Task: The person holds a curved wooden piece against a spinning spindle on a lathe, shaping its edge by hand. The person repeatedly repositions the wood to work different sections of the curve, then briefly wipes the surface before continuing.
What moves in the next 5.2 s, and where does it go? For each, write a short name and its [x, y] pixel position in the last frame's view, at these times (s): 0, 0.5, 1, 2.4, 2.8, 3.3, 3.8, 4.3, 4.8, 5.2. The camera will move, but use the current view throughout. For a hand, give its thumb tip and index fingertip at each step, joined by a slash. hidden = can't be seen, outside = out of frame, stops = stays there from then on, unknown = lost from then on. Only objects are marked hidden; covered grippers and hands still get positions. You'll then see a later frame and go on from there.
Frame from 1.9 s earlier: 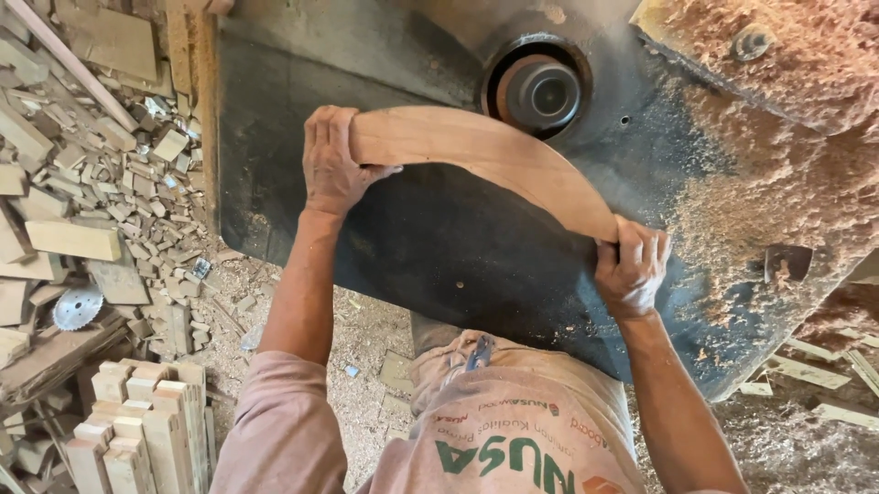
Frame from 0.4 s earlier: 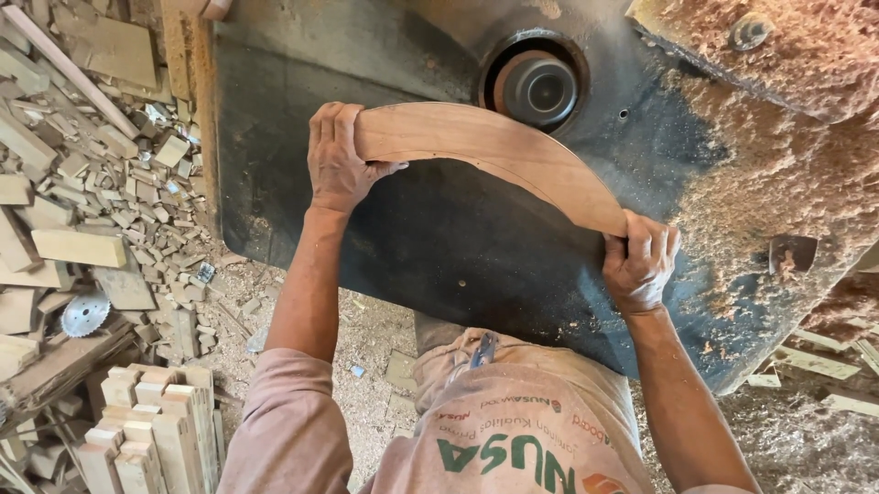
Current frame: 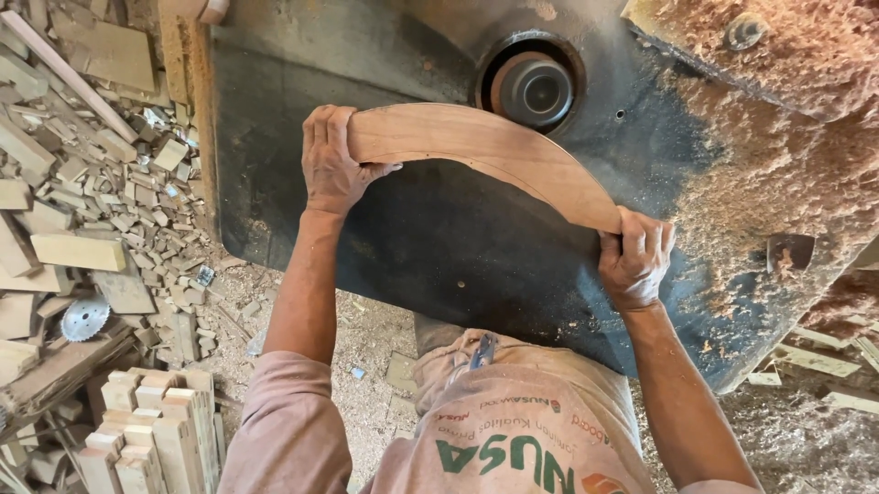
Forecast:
curved wooden piece: [488, 143] [482, 140] [476, 138] [462, 158] [464, 157] [463, 134] [464, 131] [456, 127] stops
left hand: [404, 163]/[353, 114] [400, 163]/[347, 113] [397, 164]/[342, 115] [389, 177]/[339, 136] [399, 176]/[354, 125] [393, 154]/[346, 102] [389, 154]/[342, 97] [384, 156]/[335, 101] [376, 155]/[326, 101] [374, 153]/[323, 101]
right hand: [599, 225]/[620, 209] [597, 220]/[616, 205] [593, 215]/[612, 203] [587, 241]/[600, 226] [540, 240]/[551, 230] [540, 210]/[542, 204] [536, 201]/[542, 195] [528, 197]/[533, 188] [524, 192]/[526, 183] [524, 188]/[524, 180]

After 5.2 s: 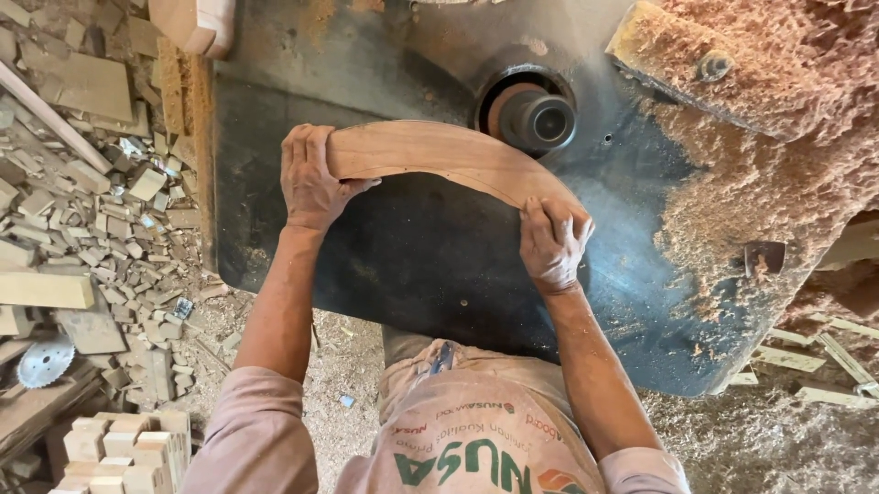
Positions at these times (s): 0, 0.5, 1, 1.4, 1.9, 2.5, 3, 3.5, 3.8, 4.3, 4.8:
curved wooden piece: [456, 152] [449, 150] [442, 148] [430, 148] [471, 165] [465, 156] [462, 156] [457, 154] [455, 154] [451, 153] [446, 151]
left hand: [379, 179]/[331, 131] [376, 177]/[325, 132] [367, 180]/[319, 134] [357, 183]/[307, 142] [393, 191]/[345, 144] [385, 186]/[342, 135] [383, 186]/[337, 137] [381, 183]/[331, 137] [378, 186]/[326, 138] [373, 184]/[320, 138] [370, 182]/[316, 139]
right hand: [528, 209]/[528, 201] [525, 206]/[523, 197] [518, 202]/[517, 194] [507, 198]/[507, 189] [535, 223]/[536, 215] [528, 211]/[532, 203] [525, 205]/[527, 197] [522, 202]/[523, 193] [520, 200]/[519, 192] [516, 197]/[514, 189] [512, 194]/[510, 187]

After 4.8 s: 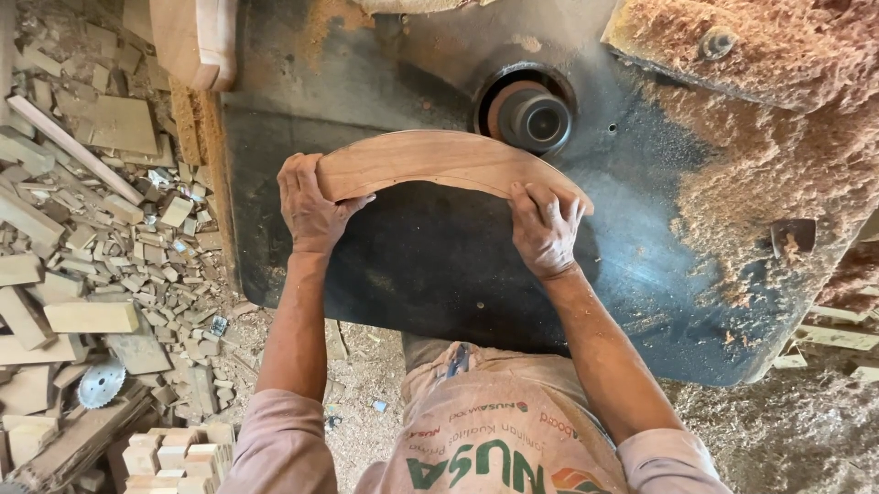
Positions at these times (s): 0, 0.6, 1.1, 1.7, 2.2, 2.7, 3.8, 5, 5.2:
curved wooden piece: [445, 158] [439, 157] [436, 157] [431, 157] [427, 157] [424, 157] [419, 158] [411, 158] [410, 158]
left hand: [375, 195]/[318, 159] [372, 197]/[313, 160] [368, 198]/[310, 164] [364, 199]/[308, 167] [362, 200]/[304, 168] [360, 200]/[300, 169] [354, 203]/[296, 176] [349, 210]/[291, 183] [348, 209]/[290, 183]
right hand: [514, 194]/[511, 188] [508, 192]/[507, 188] [503, 189]/[503, 186] [498, 187]/[500, 186] [498, 187]/[496, 183] [493, 186]/[492, 179] [485, 182]/[485, 178] [480, 180]/[478, 176] [479, 180]/[476, 173]

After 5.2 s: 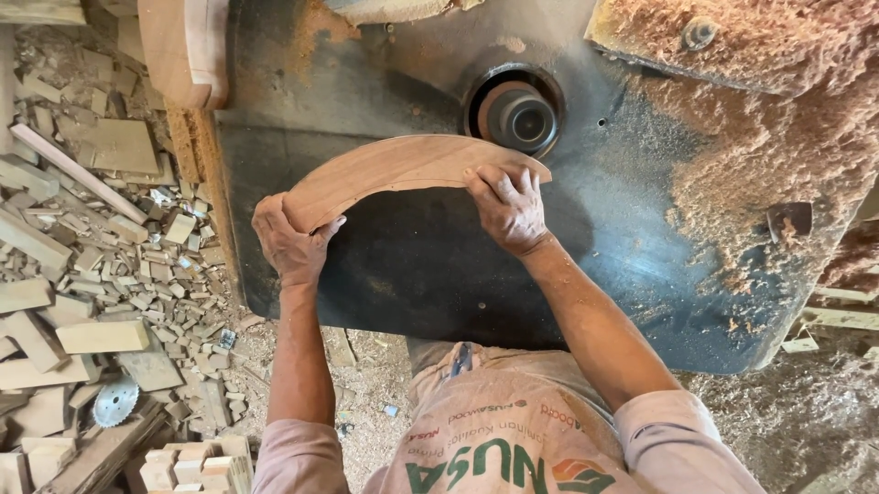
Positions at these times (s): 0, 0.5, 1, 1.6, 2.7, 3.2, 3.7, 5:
curved wooden piece: [401, 163] [399, 164] [397, 164] [394, 166] [386, 170] [382, 172] [379, 174] [384, 275]
left hand: [344, 217]/[285, 195] [342, 218]/[283, 200] [342, 222]/[282, 204] [341, 224]/[281, 207] [338, 234]/[279, 218] [340, 237]/[278, 223] [338, 241]/[277, 230] [402, 378]/[371, 381]
right hand: [470, 182]/[467, 174] [468, 181]/[463, 175] [466, 180]/[461, 175] [466, 180]/[459, 174] [465, 181]/[452, 177] [461, 182]/[448, 177] [456, 185]/[444, 178] [468, 350]/[482, 309]

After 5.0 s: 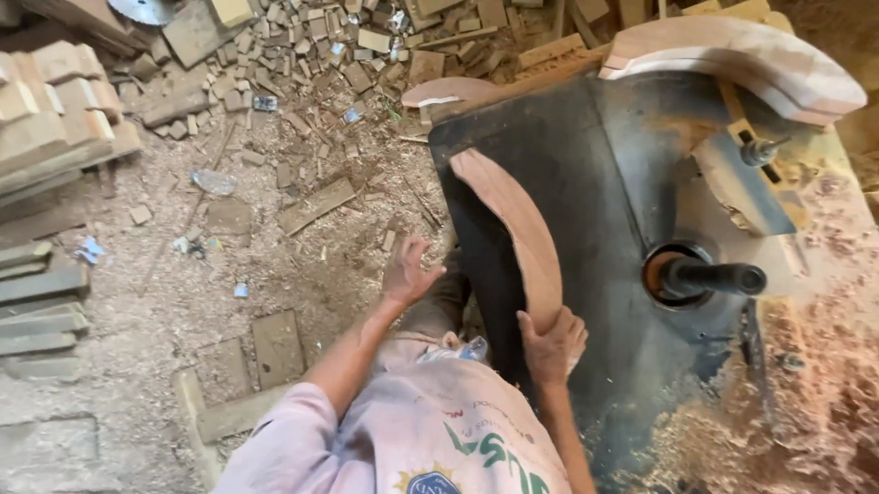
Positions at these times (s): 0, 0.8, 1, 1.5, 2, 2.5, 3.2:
curved wooden piece: [523, 226] [525, 237] [525, 237] [525, 237] [525, 237] [525, 237] [591, 291]
left hand: [444, 272]/[431, 247] [480, 317]/[479, 274] [491, 328]/[501, 285] [529, 298]/[558, 264] [517, 329]/[549, 297] [491, 256]/[531, 209] [562, 255]/[591, 210]
right hand: [519, 315]/[561, 310] [532, 378]/[560, 379] [555, 398]/[579, 406] [563, 398]/[584, 408] [567, 400]/[586, 412] [543, 389]/[566, 398] [589, 386]/[607, 388]

